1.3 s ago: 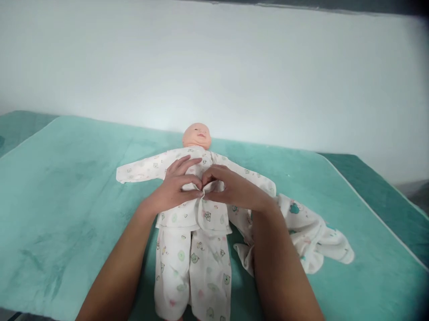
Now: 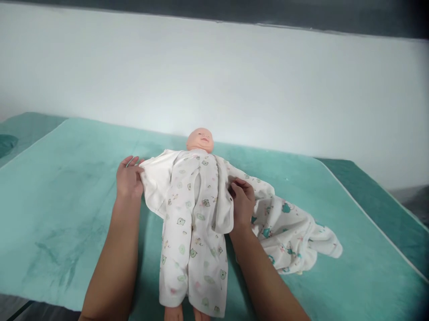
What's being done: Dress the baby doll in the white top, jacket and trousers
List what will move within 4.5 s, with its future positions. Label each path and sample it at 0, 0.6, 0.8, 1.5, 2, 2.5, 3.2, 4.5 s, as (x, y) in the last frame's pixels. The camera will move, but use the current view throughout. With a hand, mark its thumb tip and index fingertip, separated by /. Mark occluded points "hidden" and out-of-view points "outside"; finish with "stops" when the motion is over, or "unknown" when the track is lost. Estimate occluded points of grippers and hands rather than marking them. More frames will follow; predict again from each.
white jacket with small green prints: (160, 180) (220, 194) (220, 194) (161, 181) (160, 185) (168, 188) (165, 185) (237, 200)
left hand: (142, 169)/(132, 158) (173, 166)/(177, 157) (167, 166)/(172, 156) (149, 164)/(155, 156) (148, 166)/(155, 159) (149, 168)/(156, 160) (152, 169)/(152, 159) (226, 174)/(228, 169)
right hand: (231, 183)/(234, 181) (242, 197)/(241, 196) (241, 189)/(240, 189) (174, 165)/(180, 159) (170, 169)/(170, 165) (191, 157)/(188, 154) (195, 154)/(191, 148) (240, 170)/(237, 160)

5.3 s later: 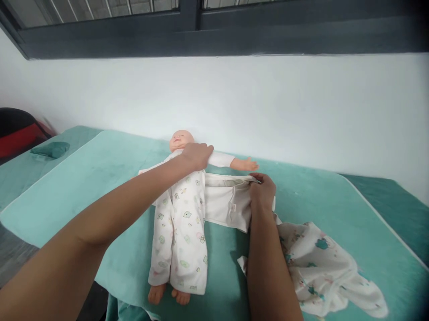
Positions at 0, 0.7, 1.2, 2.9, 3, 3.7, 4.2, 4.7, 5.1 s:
white trousers with small green prints: (180, 227) (183, 224) (182, 227) (184, 232) (184, 233) (182, 241) (183, 240) (181, 245) (181, 253)
left hand: (202, 162)/(208, 157) (191, 161)/(194, 160) (190, 168)/(189, 172) (175, 191)/(169, 187) (173, 187)/(169, 186) (167, 202)/(166, 201) (169, 204)/(169, 202) (170, 237)/(167, 230) (167, 249)/(164, 227)
right hand: (251, 183)/(250, 175) (203, 178)/(203, 169) (194, 185)/(199, 171) (204, 207)/(210, 201) (204, 206)/(211, 202) (194, 232)/(200, 214) (197, 223)/(201, 227) (194, 237)/(205, 241) (200, 250)/(203, 236)

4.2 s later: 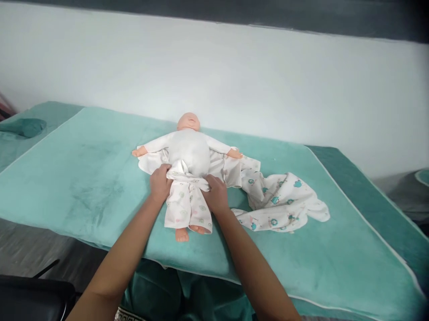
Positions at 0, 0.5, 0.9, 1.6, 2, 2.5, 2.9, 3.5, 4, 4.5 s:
white trousers with small green prints: (188, 201) (187, 201) (188, 204) (190, 220) (195, 235) (195, 244) (190, 205) (170, 187) (186, 151) (148, 176)
left hand: (172, 173)/(172, 171) (178, 198)/(173, 194) (176, 207)/(171, 192) (188, 232)/(179, 214) (183, 240)/(184, 222) (183, 297)/(186, 264) (175, 215)/(155, 211) (128, 166)/(112, 149) unknown
right hand: (200, 185)/(204, 188) (198, 196)/(208, 198) (205, 204)/(206, 194) (200, 231)/(208, 218) (216, 239)/(217, 231) (226, 254)/(235, 261) (207, 214)/(234, 216) (219, 88)/(234, 123) unknown

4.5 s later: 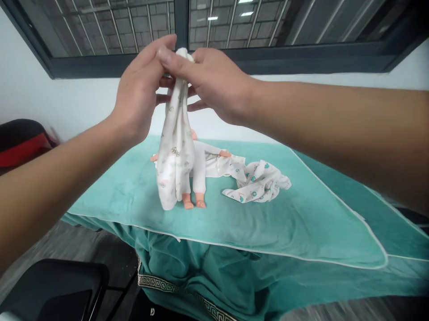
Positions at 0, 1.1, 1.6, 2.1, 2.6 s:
baby doll: (198, 160) (191, 159) (183, 151) (143, 146) (142, 148)
white jacket with small green prints: (218, 166) (218, 166) (218, 166) (218, 166) (196, 167)
white trousers with small green prints: (176, 138) (169, 201) (170, 205) (170, 205) (169, 200)
left hand: (159, 54)/(169, 42) (179, 168)/(177, 171) (180, 150)/(183, 154) (135, 149)/(140, 155) (153, 185)/(169, 174)
right hand: (159, 60)/(177, 77) (195, 138)/(199, 136) (184, 134)/(188, 141) (156, 134)/(161, 134) (197, 160)/(200, 158)

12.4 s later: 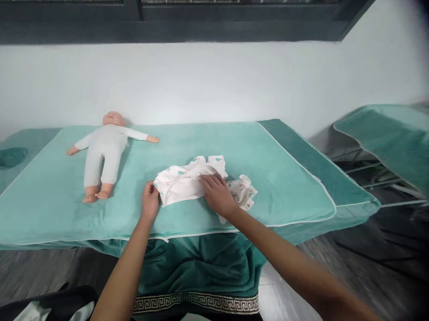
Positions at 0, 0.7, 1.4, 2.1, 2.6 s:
white trousers with teal prints: (241, 193) (262, 200) (270, 193) stops
right hand: (206, 189)/(198, 181) (236, 210)/(232, 200) (197, 188)/(192, 177) (236, 151)/(224, 150) (247, 158)/(239, 160)

